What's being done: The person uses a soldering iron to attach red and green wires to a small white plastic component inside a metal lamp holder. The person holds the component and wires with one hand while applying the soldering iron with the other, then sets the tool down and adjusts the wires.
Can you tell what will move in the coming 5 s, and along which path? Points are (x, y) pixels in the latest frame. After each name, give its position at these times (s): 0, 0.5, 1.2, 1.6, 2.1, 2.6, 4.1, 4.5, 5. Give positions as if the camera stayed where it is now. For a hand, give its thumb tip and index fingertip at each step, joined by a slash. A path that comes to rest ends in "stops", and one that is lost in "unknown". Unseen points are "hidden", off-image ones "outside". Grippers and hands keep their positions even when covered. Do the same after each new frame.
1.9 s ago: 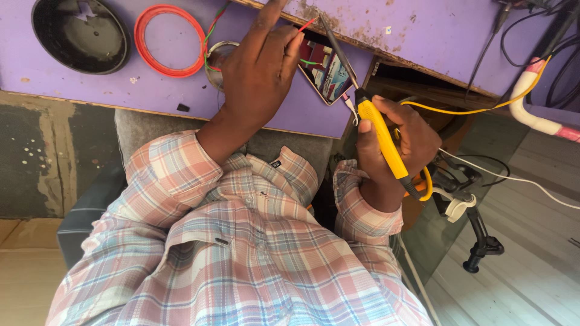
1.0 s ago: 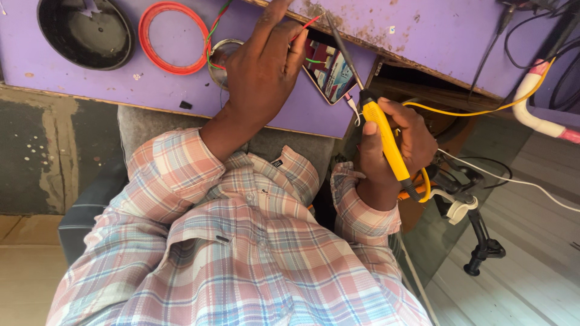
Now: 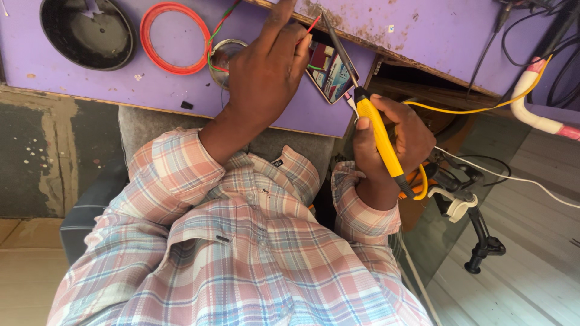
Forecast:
right hand: (357, 114)/(379, 99) (359, 116)/(380, 102) (360, 116)/(380, 102) (363, 115)/(383, 100) (367, 118)/(391, 102) (363, 118)/(383, 102) (355, 123)/(378, 110) (359, 114)/(380, 102) (354, 117)/(377, 105)

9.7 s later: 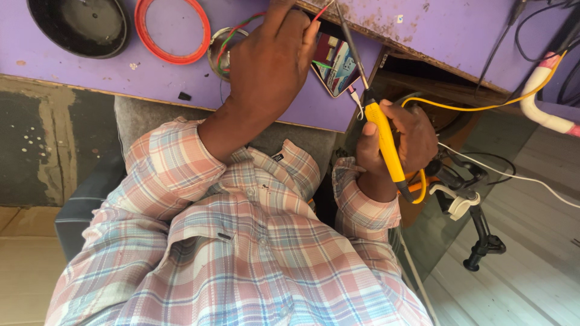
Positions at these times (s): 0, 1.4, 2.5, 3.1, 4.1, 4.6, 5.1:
yellow soldering iron: (383, 135) (394, 128) (387, 135) (387, 135) stops
left hand: (317, 27)/(301, 30) (317, 32)/(305, 33) (305, 18)/(303, 43) (307, 21)/(304, 45) (314, 30)/(295, 48) (314, 28)/(294, 48) (317, 30)/(295, 39)
right hand: (364, 120)/(387, 104) (372, 109)/(396, 95) (368, 121)/(390, 106) (367, 118)/(389, 103) (367, 113)/(390, 100) stops

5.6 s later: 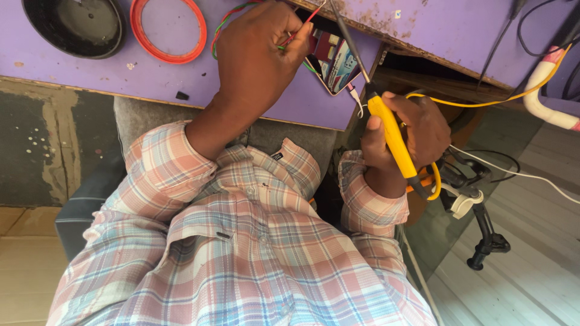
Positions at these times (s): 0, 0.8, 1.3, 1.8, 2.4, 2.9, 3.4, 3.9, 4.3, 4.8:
yellow soldering iron: (390, 129) (390, 123) (389, 125) (388, 125) (390, 127) (404, 134) (428, 130) (429, 133) (405, 128) (389, 131)
red and green twisted wires: (304, 26) (310, 23) (310, 21) (309, 21) (310, 22) (297, 47) (258, 61) (227, 70) (231, 71) (228, 82)
left hand: (311, 26)/(291, 33) (313, 25)/(293, 40) (310, 23)/(292, 43) (307, 22)/(290, 47) (307, 22)/(290, 47) (307, 21)/(290, 42) (258, 28)/(246, 50) (251, 72)/(226, 70) (249, 73)/(230, 71) (254, 73)/(231, 72)
right hand: (369, 109)/(391, 94) (371, 105)/(392, 89) (368, 106)/(391, 91) (366, 108)/(391, 93) (368, 108)/(389, 95) (388, 125)/(410, 102) (431, 146)/(447, 116) (438, 141)/(434, 117) (406, 127)/(405, 114) (386, 133)/(390, 115)

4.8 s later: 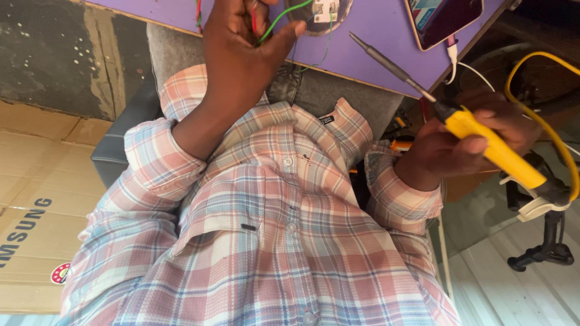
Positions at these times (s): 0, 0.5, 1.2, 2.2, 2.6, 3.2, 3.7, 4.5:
yellow soldering iron: (482, 140) (408, 143) (401, 139) (430, 148) (449, 153) (437, 150) (422, 147) (527, 127)
red and green twisted wires: (263, 32) (273, 28) (276, 26) (260, 27) (257, 13) (270, 19) (276, 23) (281, 12)
left hand: (300, 21)/(268, 18) (309, 28)/(298, 20) (304, 24)/(300, 31) (305, 17)/(294, 21) outside/(265, 27) (289, 15)/(295, 8) (287, 19)/(299, 6) (301, 18)/(299, 25)
right hand: (479, 146)/(489, 113) (391, 142)/(415, 114) (387, 133)/(404, 110) (417, 151)/(432, 121) (442, 157)/(463, 126) (424, 154)/(442, 124) (406, 146)/(423, 117) (526, 128)/(559, 97)

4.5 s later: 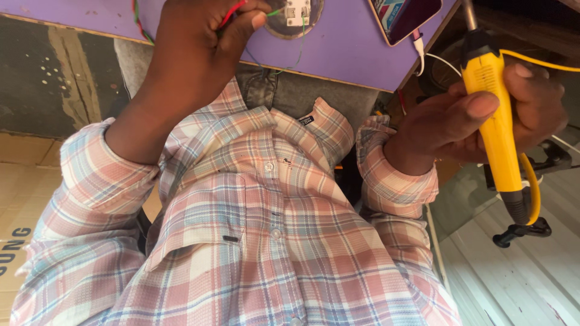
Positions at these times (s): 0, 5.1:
yellow soldering iron: (490, 109) (391, 145)
right hand: (489, 110)/(518, 76) (380, 150)/(400, 122)

